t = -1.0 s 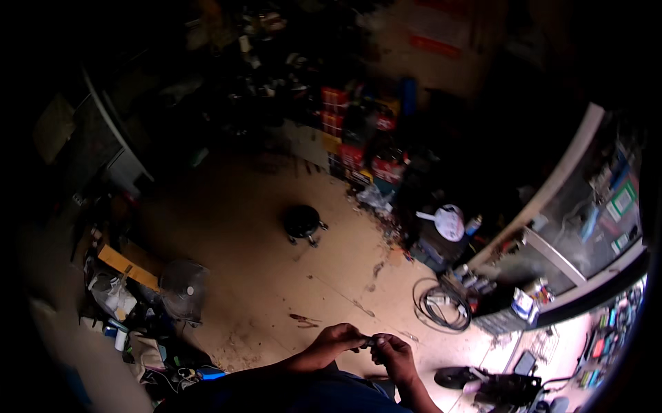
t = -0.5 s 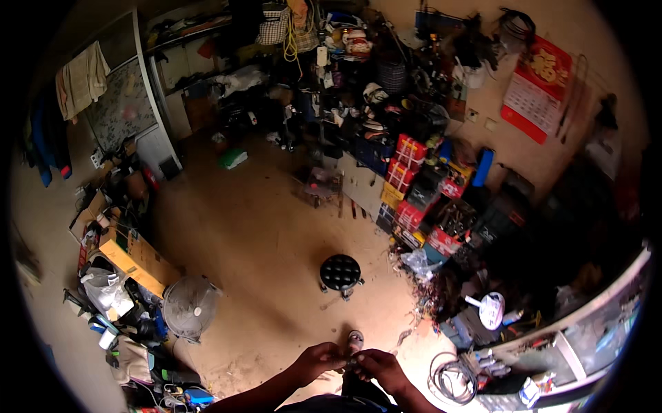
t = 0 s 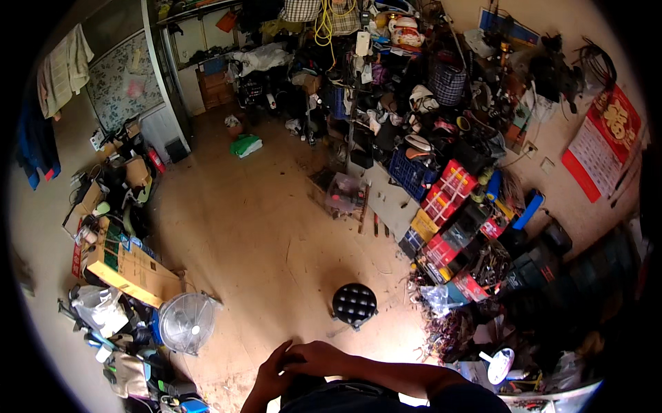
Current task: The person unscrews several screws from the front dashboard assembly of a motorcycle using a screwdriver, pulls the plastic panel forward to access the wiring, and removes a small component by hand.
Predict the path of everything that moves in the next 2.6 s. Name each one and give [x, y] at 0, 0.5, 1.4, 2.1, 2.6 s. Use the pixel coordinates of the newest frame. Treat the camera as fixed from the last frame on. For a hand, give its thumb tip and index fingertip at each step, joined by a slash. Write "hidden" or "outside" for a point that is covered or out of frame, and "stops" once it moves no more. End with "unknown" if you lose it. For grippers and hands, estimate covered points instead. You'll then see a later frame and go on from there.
small dark metal part: [304, 346] [264, 236] [328, 130] hidden hidden
left hand: [297, 369]/[288, 344] [270, 244]/[275, 227] [332, 132]/[333, 130] [361, 127]/[363, 123] [366, 114]/[366, 114]
right hand: [288, 369]/[285, 358] [267, 234]/[269, 238] [357, 142]/[360, 142] [370, 140]/[375, 135] [365, 134]/[367, 129]

